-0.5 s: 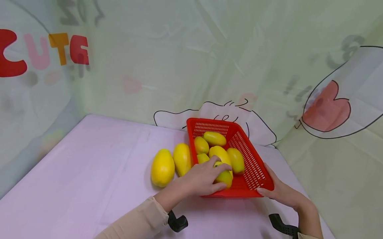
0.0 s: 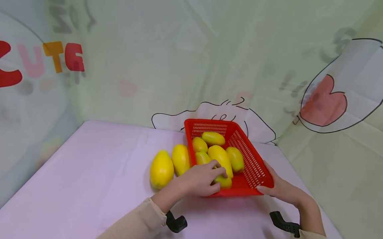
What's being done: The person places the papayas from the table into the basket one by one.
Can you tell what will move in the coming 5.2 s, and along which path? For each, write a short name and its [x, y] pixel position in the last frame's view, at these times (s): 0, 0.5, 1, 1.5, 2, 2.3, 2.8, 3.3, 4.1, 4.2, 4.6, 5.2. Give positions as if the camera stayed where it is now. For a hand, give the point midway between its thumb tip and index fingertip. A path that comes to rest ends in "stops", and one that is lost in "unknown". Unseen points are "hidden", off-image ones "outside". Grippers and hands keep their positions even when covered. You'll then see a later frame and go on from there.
large plump yellow papaya: [162, 170] [162, 170] [162, 170] [162, 170] [162, 170] [162, 170] [161, 169] [158, 161] [159, 153] [159, 153] [159, 152] [156, 148]
left hand: [232, 181] [230, 184] [233, 174] [193, 124] [169, 117] [182, 136] [182, 163] [178, 156] [178, 155] [178, 156] [175, 154] [172, 151]

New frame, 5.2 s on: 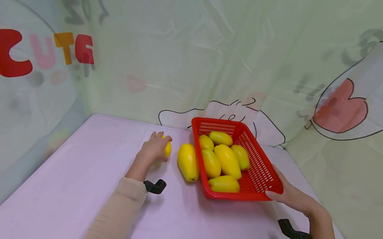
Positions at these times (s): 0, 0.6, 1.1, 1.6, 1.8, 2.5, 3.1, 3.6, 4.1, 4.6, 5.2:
large plump yellow papaya: [162, 147] [162, 132] [169, 123] [190, 122] [206, 133] [225, 161] [226, 166] [223, 165] stops
left hand: [178, 149] [179, 134] [188, 124] [209, 131] [221, 143] [241, 166] [243, 176] [240, 174] [238, 170] [235, 166] [203, 137]

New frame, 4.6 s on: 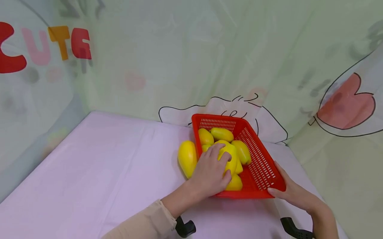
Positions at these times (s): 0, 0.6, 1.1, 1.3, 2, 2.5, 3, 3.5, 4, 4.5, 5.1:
large oblong yellow papaya: [188, 159] [188, 159] [188, 159] [188, 159] [188, 157] [186, 154] [186, 151] [184, 147] [180, 137] [183, 127] [194, 124]
left hand: [236, 164] [204, 135] [207, 141] [204, 143] [202, 152] [200, 152] [198, 153] [196, 147] [189, 137] [193, 126] [202, 125]

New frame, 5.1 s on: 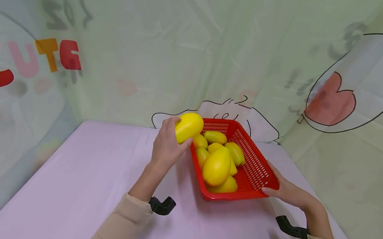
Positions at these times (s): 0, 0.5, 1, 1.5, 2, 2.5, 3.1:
large oblong yellow papaya: [186, 129] [198, 136] [209, 146] [226, 166] [235, 177] [238, 179] [244, 181]
left hand: [194, 129] [209, 136] [217, 140] [237, 154] [246, 170] [248, 178] [249, 183]

